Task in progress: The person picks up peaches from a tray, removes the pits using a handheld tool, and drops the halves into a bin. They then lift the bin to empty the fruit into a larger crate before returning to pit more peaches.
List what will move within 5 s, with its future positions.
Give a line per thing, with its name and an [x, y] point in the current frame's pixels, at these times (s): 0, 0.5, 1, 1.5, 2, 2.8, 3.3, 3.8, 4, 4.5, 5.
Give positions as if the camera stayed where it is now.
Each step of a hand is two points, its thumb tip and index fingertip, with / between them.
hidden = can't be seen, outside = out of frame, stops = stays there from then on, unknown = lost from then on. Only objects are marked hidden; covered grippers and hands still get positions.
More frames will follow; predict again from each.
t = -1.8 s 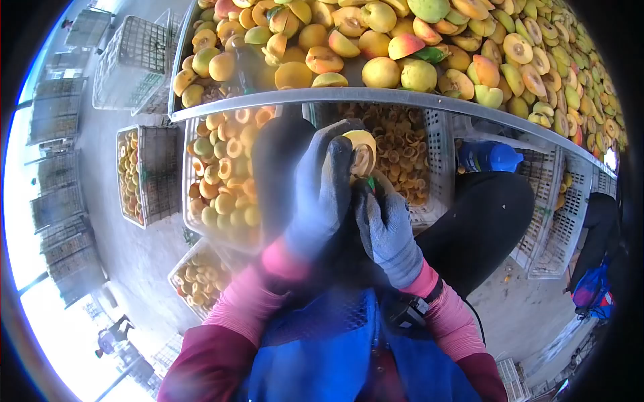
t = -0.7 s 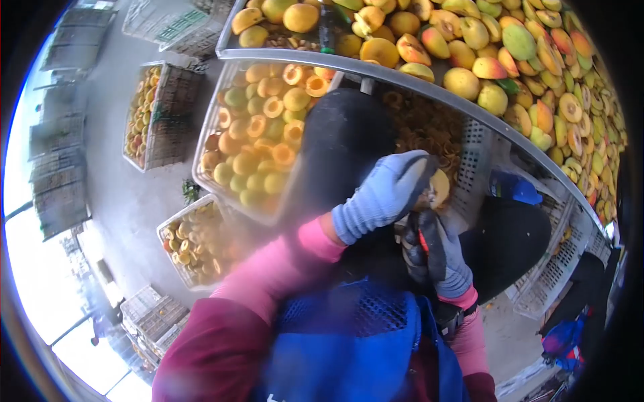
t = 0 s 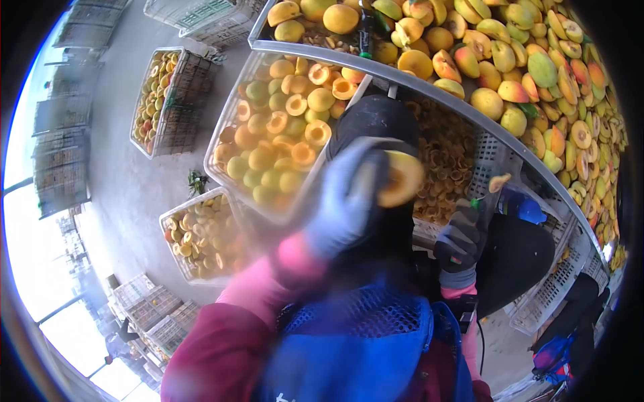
pitting tool with red and green handle: [475, 205] [450, 207] [452, 211] [469, 208] [479, 196] [455, 234] [479, 212] [452, 207] [446, 212] [468, 224] [463, 214]
orange-yellow peach half: [446, 67] [446, 67] [446, 67] [461, 70] [491, 169] [472, 199] [360, 152] hidden hidden hidden hidden
yellow peach half: [415, 64] [415, 64] [415, 64] [415, 64] [415, 64] [415, 64] [415, 64] [415, 64] [415, 64] [415, 64] [437, 70]
left hand: [390, 173]/[378, 146] [276, 155]/[261, 136] [324, 95]/[314, 77] [477, 78]/[458, 67] [499, 148]/[497, 142] [470, 183]/[477, 176] [371, 152]/[373, 131] [277, 116]/[270, 97] [269, 107]/[262, 92] [260, 79]/[244, 76] [442, 79]/[429, 44]
right hand: [478, 208]/[476, 210] [458, 203]/[445, 212] [460, 207]/[447, 217] [474, 208]/[455, 215] [464, 207]/[473, 180] [467, 223]/[445, 246] [488, 212]/[478, 221] [465, 206]/[445, 213] [456, 208]/[439, 213] [478, 219]/[458, 230] [468, 215]/[452, 220]

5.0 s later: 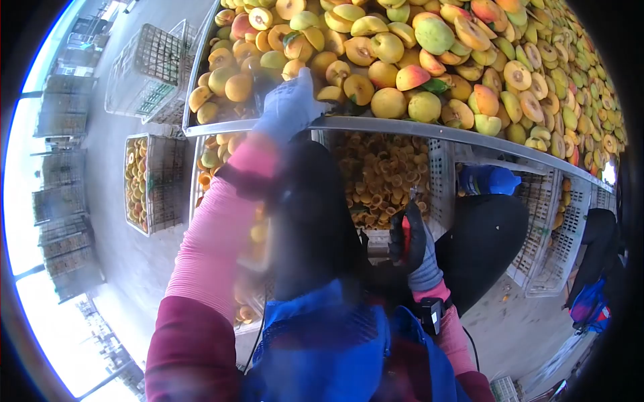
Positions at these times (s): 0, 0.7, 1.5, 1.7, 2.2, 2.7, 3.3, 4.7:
pitting tool with red and green handle: [406, 216] [376, 213] [385, 214] [382, 208] [383, 190] [388, 216] [382, 243] [379, 219]
yellow peach half: [327, 96] [373, 186] hidden hidden hidden hidden hidden hidden
yellow peach half: [338, 72] [338, 72] [338, 72] [337, 74] [365, 166] [379, 189] [388, 209] hidden
left hand: [329, 105]/[307, 79] [357, 176]/[360, 169] [256, 136]/[246, 120] [340, 86]/[340, 63] [371, 182]/[366, 136] [361, 176]/[378, 170] [373, 200]/[384, 189] [223, 170]/[210, 161]
right hand: [409, 216]/[400, 225] [358, 232]/[364, 213] [395, 208]/[382, 224] [391, 202]/[376, 220] [382, 194]/[372, 184] [378, 229]/[385, 204] [391, 227]/[378, 258] [388, 206]/[374, 227]

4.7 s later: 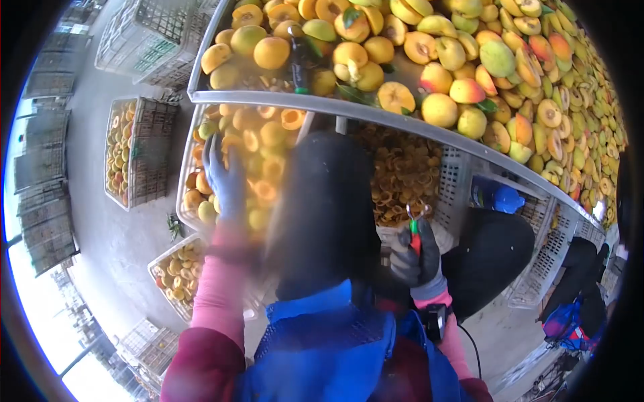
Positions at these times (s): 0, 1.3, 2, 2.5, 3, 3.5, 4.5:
pitting tool with red and green handle: [415, 228] [399, 250] [420, 231] [404, 220] [419, 222] [442, 215] [423, 251]
yellow peach half: [396, 97] [408, 209] hidden hidden hidden hidden hidden
orange-yellow peach half: [349, 57] [349, 57] [349, 57] [349, 57] [350, 57] [389, 123] [414, 196]
left hand: [234, 149]/[219, 136] [405, 201]/[406, 176] [244, 173]/[234, 162] [281, 167]/[264, 144] [363, 72]/[334, 51] [401, 137]/[405, 110] [438, 207]/[435, 186]
right hand: [423, 216]/[411, 236] [410, 243]/[386, 251] [431, 223]/[413, 241] [411, 215]/[397, 234] [425, 217]/[408, 231] [441, 222]/[424, 223] [435, 235]/[408, 253]

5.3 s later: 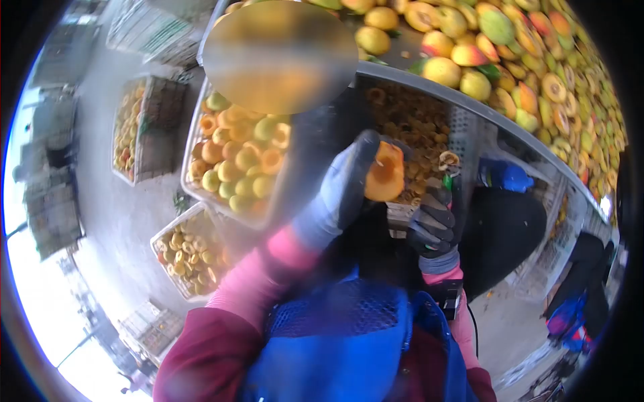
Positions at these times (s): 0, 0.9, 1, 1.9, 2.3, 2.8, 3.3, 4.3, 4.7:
pitting tool with red and green handle: [448, 183] hidden hidden hidden hidden hidden hidden [408, 178] [399, 184]
orange-yellow peach half: [372, 40] [372, 40] [372, 40] [372, 40] [372, 40] [372, 40] [379, 38] [403, 146] [397, 154]
left hand: [375, 138]/[401, 155] [191, 172]/[181, 168] [199, 153]/[181, 145] [202, 135]/[201, 138] [221, 115]/[200, 108] [212, 75]/[206, 68] [385, 48]/[360, 26] [383, 112]/[411, 128] [388, 134]/[394, 130]
right hand: [459, 187]/[450, 200] [394, 190]/[370, 183] [392, 191]/[368, 184] [390, 207]/[390, 189] [393, 201]/[388, 185] [400, 206]/[400, 196] [405, 188]/[402, 192] [399, 189]/[406, 163] [382, 198]/[388, 175]

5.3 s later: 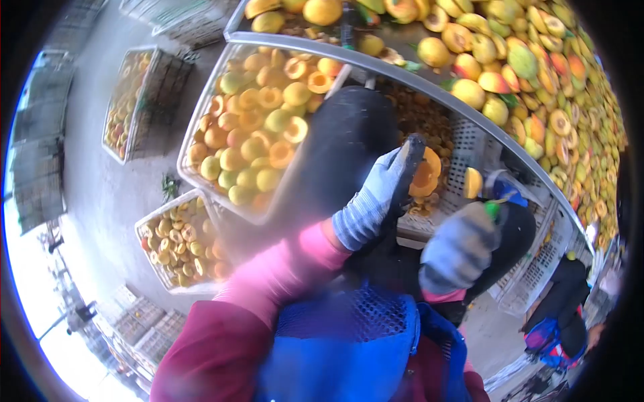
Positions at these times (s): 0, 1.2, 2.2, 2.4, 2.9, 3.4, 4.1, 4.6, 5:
pitting tool with red and green handle: [491, 210] hidden hidden hidden [428, 197] [471, 161] [484, 180] [458, 197] [439, 203]
peach half with leaf: [401, 7] [401, 7] [401, 7] [401, 7] [407, 10] [457, 110] [448, 155] [452, 164] [447, 172]
left hand: [428, 173]/[426, 141] [253, 43]/[242, 42] [263, 54]/[250, 42] [231, 50]/[229, 52] [407, 20]/outside [464, 112]/[467, 77] [457, 160]/[452, 142] [453, 154]/[452, 143] [442, 161]/[446, 152]
right hand: [497, 207]/[492, 233] [405, 196]/[397, 184] [398, 191]/[391, 181] [413, 202]/[405, 196] [426, 196]/[420, 200] [472, 160]/[452, 163] [461, 179]/[473, 163] [449, 207]/[460, 190] [426, 216]/[437, 195]

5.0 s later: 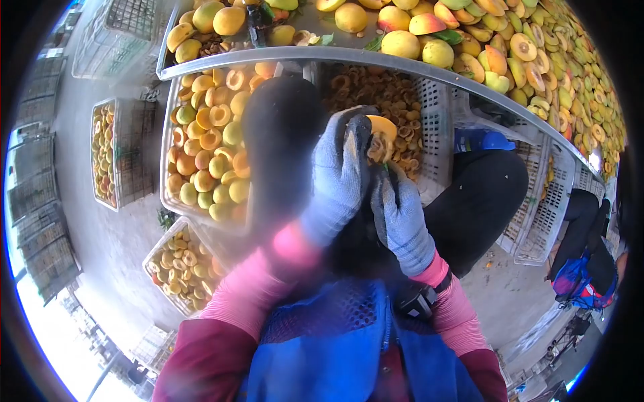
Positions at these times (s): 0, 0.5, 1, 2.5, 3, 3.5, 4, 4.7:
pitting tool with red and green handle: [385, 171] [383, 184] [403, 188] hidden hidden hidden hidden [397, 173]
peach half with leaf: [379, 136] [386, 146] [239, 174] hidden hidden hidden hidden hidden
left hand: [360, 126]/[367, 114] [371, 141]/[372, 123] [219, 172]/[222, 153] [220, 79]/[204, 66] [214, 87]/[209, 71] [229, 69]/[224, 69] [227, 76]/[217, 67] [247, 48]/[245, 43]
right hand: [373, 189]/[380, 163] [401, 173]/[388, 209] [408, 176]/[399, 183] [393, 187]/[382, 176] [376, 175]/[364, 167] [377, 165]/[366, 156] [379, 175]/[378, 171] [401, 167]/[390, 159]

